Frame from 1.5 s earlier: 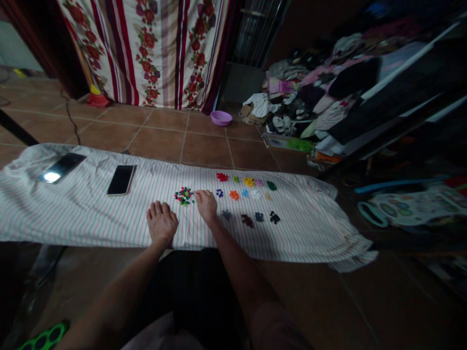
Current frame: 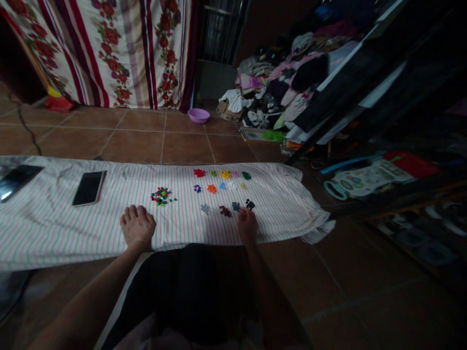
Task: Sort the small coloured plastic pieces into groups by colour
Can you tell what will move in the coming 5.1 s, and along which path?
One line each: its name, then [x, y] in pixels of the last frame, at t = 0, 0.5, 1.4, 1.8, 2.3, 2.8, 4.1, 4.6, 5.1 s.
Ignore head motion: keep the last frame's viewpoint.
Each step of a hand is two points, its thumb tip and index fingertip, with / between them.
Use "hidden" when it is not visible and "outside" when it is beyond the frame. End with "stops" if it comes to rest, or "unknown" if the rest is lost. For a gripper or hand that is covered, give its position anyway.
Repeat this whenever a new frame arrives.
small brown plastic piece: [239, 211] [221, 207] hidden hidden hidden hidden hidden hidden hidden
right hand: [242, 213]/[240, 209] [223, 211]/[221, 207] [219, 211]/[213, 209] [219, 210]/[214, 209] [234, 190]/[229, 188] [229, 185]/[226, 184] [236, 184]/[231, 183] [243, 186]/[242, 184] [241, 187]/[240, 188]

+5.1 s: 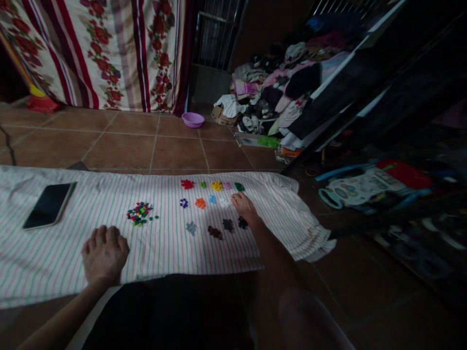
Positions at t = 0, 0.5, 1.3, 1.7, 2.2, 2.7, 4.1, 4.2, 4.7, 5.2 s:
right hand: [233, 199]/[231, 201] [235, 201]/[233, 202] [238, 198]/[233, 198] [236, 199]/[233, 200] [235, 200]/[233, 200] [239, 198]/[233, 198] [236, 203]/[233, 203] [235, 202]/[232, 202] [215, 212]/[207, 210] [213, 202]/[208, 196]

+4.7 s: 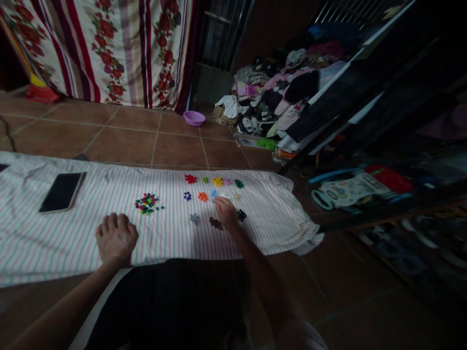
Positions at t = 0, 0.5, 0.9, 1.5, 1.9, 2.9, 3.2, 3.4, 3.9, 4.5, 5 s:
small dark green plastic piece: [163, 207] [163, 207] [163, 207] [163, 207] [163, 207] [163, 207] [163, 207] [163, 207] [164, 206] [221, 189] [244, 187]
right hand: [217, 205]/[210, 203] [215, 196]/[211, 191] [214, 196]/[209, 194] [215, 197]/[210, 195] [219, 195]/[213, 190] [204, 197]/[199, 194] [180, 207]/[174, 204] [166, 210]/[161, 204] [167, 210]/[163, 208] [224, 192]/[220, 189] [247, 188]/[244, 186]

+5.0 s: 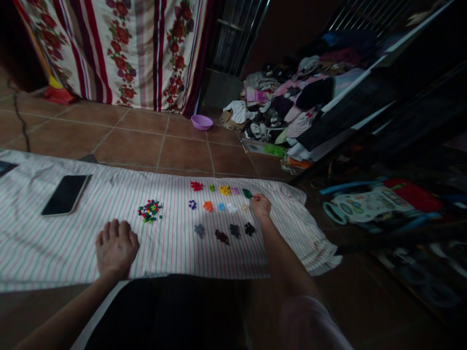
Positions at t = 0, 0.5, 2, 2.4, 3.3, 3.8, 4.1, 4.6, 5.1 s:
small dark grey plastic piece: hidden hidden [159, 205] [164, 205] [230, 231] [239, 233] [238, 234] stops
right hand: [255, 199]/[252, 197] [254, 195]/[251, 192] [163, 209]/[159, 207] [166, 208]/[162, 206] [231, 236]/[229, 230] [241, 238]/[240, 232] stops

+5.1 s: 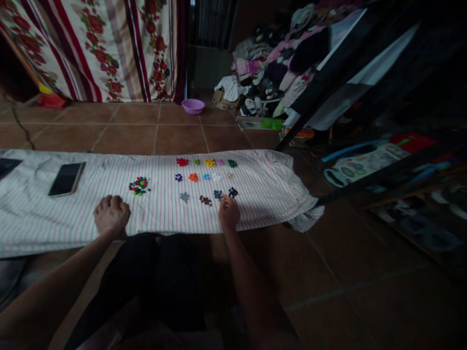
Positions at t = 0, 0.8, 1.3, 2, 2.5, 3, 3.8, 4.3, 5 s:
small dark grey plastic piece: hidden hidden hidden [147, 179] [150, 181] [168, 184] [227, 198] stops
right hand: [225, 199]/[222, 196] [224, 197]/[224, 194] [159, 185]/[155, 184] [151, 184]/[145, 184] [154, 182]/[150, 181] [171, 186]/[168, 185] [230, 200]/[227, 198] stops

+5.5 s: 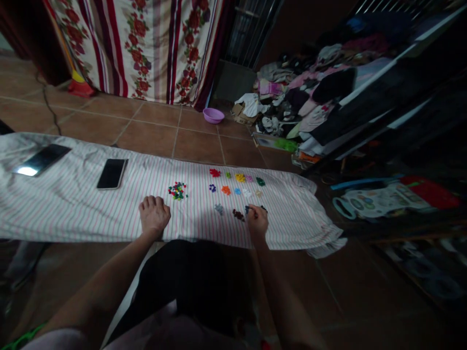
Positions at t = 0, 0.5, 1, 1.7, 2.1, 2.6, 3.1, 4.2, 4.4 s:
small red plastic piece: hidden hidden hidden [183, 187] [192, 185] [217, 175] [219, 174] hidden hidden
right hand: [252, 211]/[247, 207] [198, 195]/[193, 194] [185, 194]/[180, 192] [185, 191]/[182, 189] [194, 187]/[190, 185] [218, 176]/[216, 174] [222, 176]/[219, 173] [189, 189]/[185, 187] [189, 189]/[186, 188]

